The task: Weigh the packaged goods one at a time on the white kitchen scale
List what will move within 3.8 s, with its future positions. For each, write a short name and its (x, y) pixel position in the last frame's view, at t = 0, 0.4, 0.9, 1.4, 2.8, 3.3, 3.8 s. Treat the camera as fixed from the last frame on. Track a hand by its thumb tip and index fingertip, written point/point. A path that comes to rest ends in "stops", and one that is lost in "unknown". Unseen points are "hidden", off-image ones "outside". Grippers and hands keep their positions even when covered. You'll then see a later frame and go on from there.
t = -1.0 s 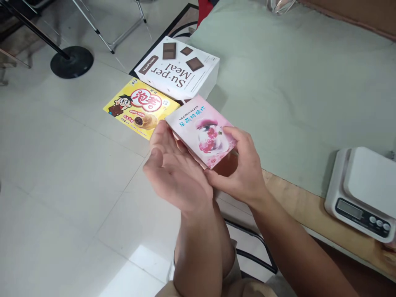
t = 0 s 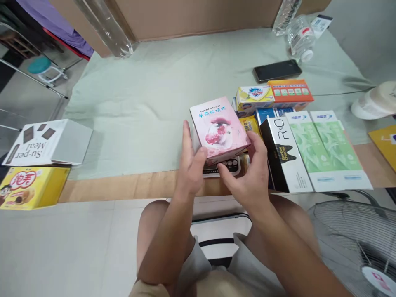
pink glass cup box: (218, 130) (219, 128) (245, 124) outside outside (390, 150) (390, 150)
left hand: (203, 146)/(189, 118) (201, 152)/(196, 127) unknown
right hand: (219, 164)/(246, 131) (226, 163)/(248, 133) (261, 197)/(299, 150) outside outside unknown

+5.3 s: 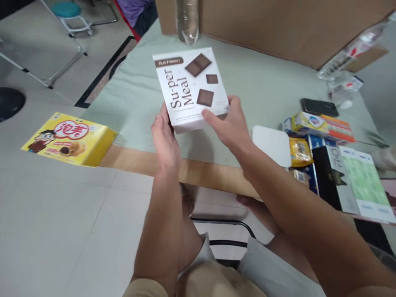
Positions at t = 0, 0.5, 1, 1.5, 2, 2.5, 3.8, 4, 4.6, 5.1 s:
white Super Meal box: (191, 87) (299, 137) (297, 137) (341, 118) outside (378, 129) (377, 138) stops
left hand: (158, 106)/(181, 94) (277, 147)/(273, 134) (262, 134)/(247, 129) (343, 143)/(307, 118) outside (395, 123)/(378, 102) outside (297, 133)/(293, 138) (52, 165)/(45, 162) (62, 156)/(45, 149)
right hand: (200, 113)/(218, 104) (321, 160)/(311, 148) (314, 164)/(329, 143) (358, 171)/(374, 140) outside outside outside (360, 172)/(357, 151) (104, 146)/(100, 133) (96, 144)/(101, 137)

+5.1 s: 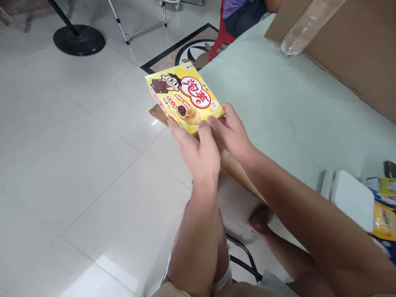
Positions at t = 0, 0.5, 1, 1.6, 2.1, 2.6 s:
yellow cream puff snack box: (184, 97) outside outside outside outside outside
left hand: (200, 117)/(180, 102) (385, 209)/(354, 177) (371, 198)/(348, 176) (367, 221)/(369, 193) outside outside
right hand: (208, 116)/(210, 110) outside (389, 240)/outside (382, 230)/outside outside outside

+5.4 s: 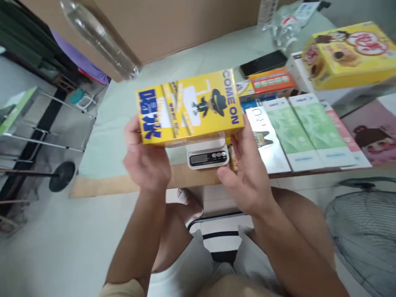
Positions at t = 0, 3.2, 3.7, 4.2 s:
yellow COME ON water cup box: (190, 107) (77, 180) (71, 183) (71, 183)
right hand: (208, 176)/(234, 109) (81, 200)/(68, 183) (131, 212)/(142, 224) unknown

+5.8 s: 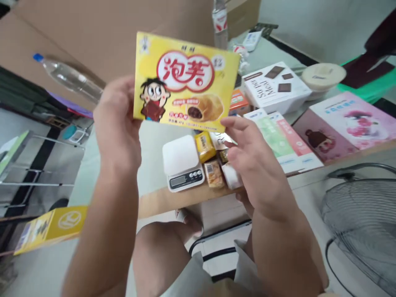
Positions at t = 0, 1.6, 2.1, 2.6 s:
yellow cream puff snack box: (186, 83) hidden (87, 193) (79, 199)
yellow COME ON water cup box: (49, 228) (49, 228) (59, 231) (53, 234)
left hand: (120, 109)/(137, 98) (24, 251)/(9, 250) (54, 241)/(40, 244) (51, 241)/(33, 240)

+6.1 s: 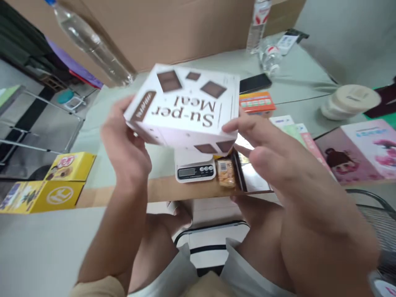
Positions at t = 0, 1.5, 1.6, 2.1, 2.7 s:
white Super Meal box: (186, 106) (150, 152) (140, 151) (106, 136) (87, 142)
left hand: (123, 104)/(144, 96) (118, 157)/(126, 149) (105, 161)/(113, 152) (50, 174)/(59, 162) (61, 175)/(69, 169)
right hand: (218, 149)/(211, 147) (168, 163)/(181, 140) (156, 162)/(174, 136) (103, 139)/(118, 120) (91, 141)/(103, 128)

